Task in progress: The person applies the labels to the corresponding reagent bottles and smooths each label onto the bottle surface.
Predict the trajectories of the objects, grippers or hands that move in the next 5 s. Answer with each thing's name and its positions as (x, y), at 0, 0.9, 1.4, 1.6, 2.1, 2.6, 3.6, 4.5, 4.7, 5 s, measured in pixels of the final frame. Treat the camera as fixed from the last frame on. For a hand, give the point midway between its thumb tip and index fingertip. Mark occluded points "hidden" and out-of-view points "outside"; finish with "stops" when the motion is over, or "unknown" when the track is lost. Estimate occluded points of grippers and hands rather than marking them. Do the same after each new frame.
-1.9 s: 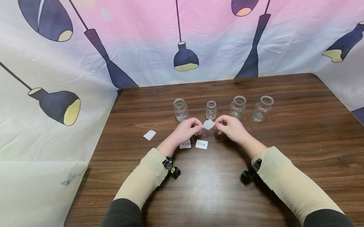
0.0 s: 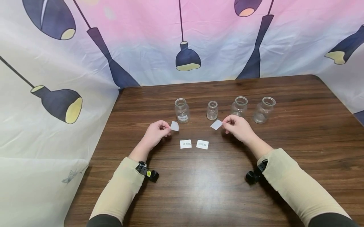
white label backing paper: (175, 126) (164, 131) stops
left hand: (165, 130) (154, 130) (155, 123) (157, 122) (181, 121) (197, 124) (207, 121) (206, 121) stops
right hand: (219, 125) (220, 125) (221, 124) (220, 124) (220, 120) (219, 119) (212, 125) (215, 120) stops

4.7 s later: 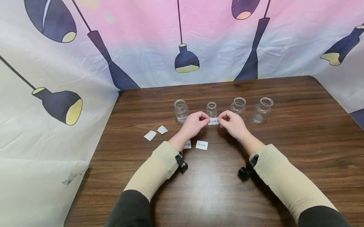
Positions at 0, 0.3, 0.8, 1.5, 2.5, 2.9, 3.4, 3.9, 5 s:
left hand: (205, 120) (204, 119) (203, 118) (203, 117) (202, 113) (203, 111) (201, 113) stops
right hand: (214, 119) (214, 118) (214, 117) (213, 116) (212, 111) (209, 112) stops

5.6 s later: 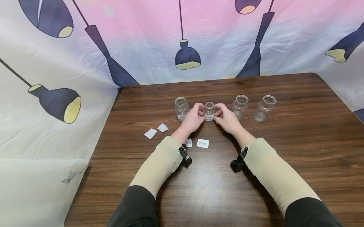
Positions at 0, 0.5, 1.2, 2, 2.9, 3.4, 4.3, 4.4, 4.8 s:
white printed label: (203, 143) (203, 143) (203, 143) (203, 143) (203, 143) (203, 142) (207, 131) (207, 130) (210, 127)
left hand: (200, 112) (202, 111) (200, 110) (197, 119) (189, 128) (188, 128) (198, 130) (199, 130) (201, 127)
right hand: (210, 112) (211, 112) (212, 113) (209, 124) (200, 140) (201, 143) (206, 132) (206, 131) (208, 128)

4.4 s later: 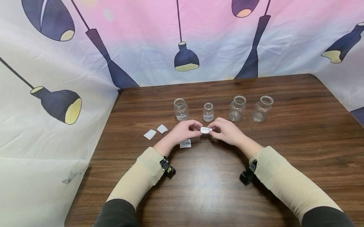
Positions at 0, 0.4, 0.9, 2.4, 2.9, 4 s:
white printed label: (206, 131) (208, 127) (210, 128) (212, 129) stops
left hand: (198, 130) (200, 128) (205, 126) (207, 125) stops
right hand: (205, 132) (206, 128) (206, 129) (208, 125) stops

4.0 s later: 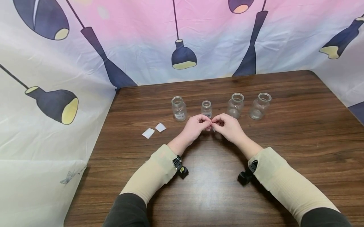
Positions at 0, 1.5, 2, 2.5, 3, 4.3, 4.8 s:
white printed label: (213, 127) hidden hidden hidden (211, 121) (218, 119) (221, 119)
white label backing paper: hidden hidden hidden hidden (207, 121) (195, 122) (186, 122)
left hand: (207, 123) (207, 123) (205, 123) (206, 124) (201, 123) (185, 123) (177, 124)
right hand: (208, 123) (207, 123) (207, 123) (208, 123) (212, 122) (222, 119) (225, 119)

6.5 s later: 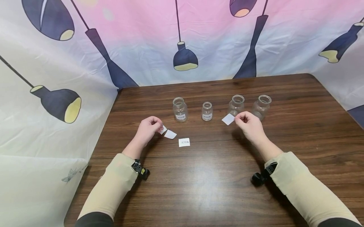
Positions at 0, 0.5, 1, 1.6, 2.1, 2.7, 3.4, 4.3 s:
left hand: (156, 125) (172, 122) (186, 122) (204, 122) (216, 124) (220, 121) (219, 120) (225, 119)
right hand: (233, 120) (235, 120) (233, 119) (231, 119) (226, 120) (224, 124) (227, 121) (235, 118)

